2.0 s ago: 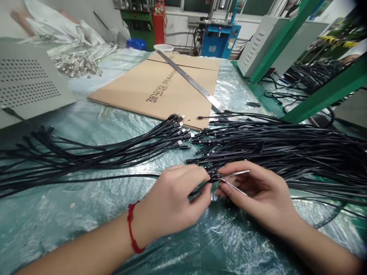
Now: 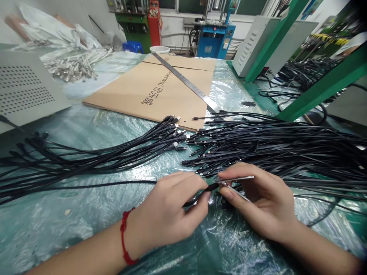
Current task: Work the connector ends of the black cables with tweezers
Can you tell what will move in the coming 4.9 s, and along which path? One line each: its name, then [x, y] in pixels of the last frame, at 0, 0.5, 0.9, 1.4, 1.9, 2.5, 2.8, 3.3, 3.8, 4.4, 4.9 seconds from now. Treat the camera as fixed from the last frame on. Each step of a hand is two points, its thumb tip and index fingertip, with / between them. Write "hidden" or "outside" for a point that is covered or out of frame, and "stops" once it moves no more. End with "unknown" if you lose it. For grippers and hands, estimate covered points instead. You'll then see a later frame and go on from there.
metal tweezers: [232, 182] [220, 167] [235, 206] [228, 202] [229, 201] [227, 177] [237, 176] outside [360, 116] [245, 172] [245, 197]
black cable: [112, 184] [111, 181] [109, 180] [109, 181] [108, 182] [84, 188] [76, 191] [355, 83] hidden hidden hidden
black cable: hidden hidden hidden hidden hidden hidden hidden hidden hidden [85, 191] [97, 191]
left hand: [206, 192]/[210, 196] [205, 192]/[216, 188] [202, 188]/[206, 185] [202, 190]/[206, 191] [201, 189]/[208, 191] [207, 190]/[212, 185] [204, 188]/[207, 183] [168, 146]/[170, 142] [169, 146]/[172, 148] [211, 192]/[216, 185] [205, 196]/[214, 201]
right hand: [221, 189]/[220, 178] [215, 175]/[212, 169] [224, 199]/[221, 190] [220, 198]/[216, 189] [219, 198]/[215, 191] [217, 182]/[215, 173] [226, 180]/[224, 171] outside [330, 120]/[330, 116] [234, 183]/[237, 175] [231, 198]/[230, 189]

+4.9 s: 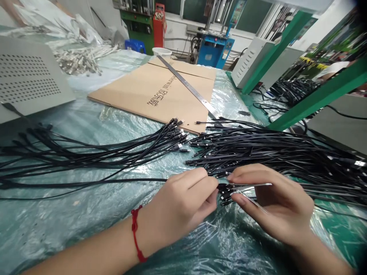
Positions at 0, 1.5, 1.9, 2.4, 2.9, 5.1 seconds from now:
metal tweezers: [245, 190] [247, 183] [229, 172] [237, 200] [234, 197] outside
black cable: [118, 181] [119, 181] [118, 181] [117, 180] [116, 181] [299, 132]
left hand: [211, 190]/[219, 194] [215, 193]/[226, 184] [213, 191]/[225, 184] [211, 187]/[218, 184] [205, 186]/[214, 188] [157, 139]/[158, 134]
right hand: [232, 192]/[234, 183] [231, 185]/[236, 174] [226, 176]/[221, 174] [224, 195]/[228, 187] [222, 193]/[222, 187] outside

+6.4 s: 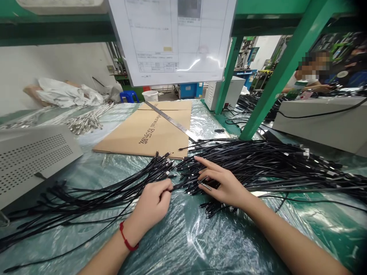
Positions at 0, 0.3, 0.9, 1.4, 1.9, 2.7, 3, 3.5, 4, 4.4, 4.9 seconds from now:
metal tweezers: [205, 184] [204, 194] [192, 202] [201, 195] [201, 195] [201, 201] [203, 199] [201, 185] [201, 207] [201, 205] [202, 187]
black cable: [97, 206] [95, 211] [93, 208] [104, 206] [111, 203] [113, 203] [113, 202] stops
left hand: [165, 190]/[166, 197] [156, 192]/[155, 206] [181, 197]/[186, 194] [185, 199]/[188, 196] [183, 202]/[188, 200] [184, 204]/[188, 203] [185, 204]/[188, 202] [185, 205]/[191, 198] [184, 203]/[187, 202] stops
right hand: [202, 185]/[201, 184] [199, 200]/[200, 196] [190, 205]/[188, 202] [194, 200]/[194, 195] [196, 202]/[197, 191] [197, 205]/[195, 198] [199, 202]/[198, 195] [194, 192]/[195, 186] [200, 209]/[194, 199] [198, 208]/[193, 201] [195, 194]/[197, 189]

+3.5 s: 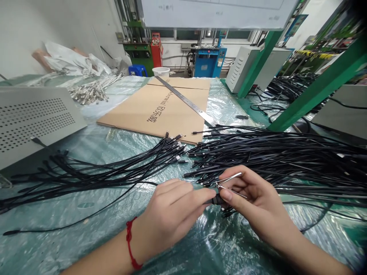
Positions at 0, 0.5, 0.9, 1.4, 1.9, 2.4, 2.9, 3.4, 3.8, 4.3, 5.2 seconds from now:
metal tweezers: [229, 180] [229, 210] [227, 207] [228, 183] [231, 191] [226, 210] [227, 184] outside outside [308, 133] [216, 195]
black cable: [111, 185] [113, 184] [113, 184] [112, 184] [111, 184] [111, 184] [105, 186] [276, 122] [296, 132] hidden hidden
left hand: [204, 203]/[215, 196] [202, 200]/[207, 199] [201, 200]/[207, 199] [204, 201]/[208, 197] [206, 200]/[209, 197] [200, 198]/[208, 197] [204, 197]/[206, 195] [164, 154]/[164, 150] [159, 153]/[163, 149] [178, 167]/[187, 162] [198, 184]/[200, 181]
right hand: [218, 189]/[219, 181] [224, 210]/[222, 200] [220, 209]/[218, 201] [218, 191]/[220, 184] [221, 196]/[223, 185] [220, 206]/[219, 200] [218, 191]/[219, 182] [366, 118]/outside outside [287, 138]/[293, 134] [209, 197]/[206, 189]

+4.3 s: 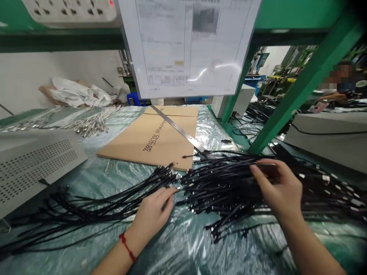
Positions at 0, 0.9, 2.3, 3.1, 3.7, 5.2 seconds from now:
metal tweezers: [265, 166] [202, 224] [211, 228] [211, 230] [214, 221] [210, 241]
black cable: [95, 228] [96, 232] [133, 220] [131, 222] [130, 222] [129, 224]
left hand: [171, 197]/[179, 191] [187, 214]/[189, 210] [197, 228]/[200, 227] [198, 229]/[199, 230] [199, 230]/[199, 230] [199, 235]/[200, 236]
right hand: [251, 169]/[257, 165] [197, 226]/[194, 218] [207, 229]/[204, 222] [208, 232]/[205, 225] [209, 226]/[207, 218] [208, 238]/[202, 234]

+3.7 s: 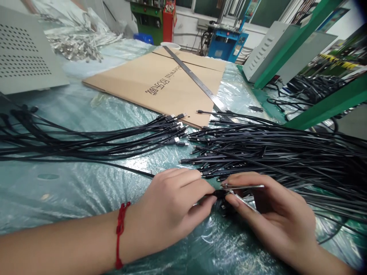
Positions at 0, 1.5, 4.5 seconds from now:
metal tweezers: [241, 191] [234, 217] [329, 139]
left hand: [213, 197]/[213, 198] [211, 204]/[211, 205] unknown
right hand: [227, 195]/[229, 185] [228, 211]/[222, 206] [313, 135]/[330, 130]

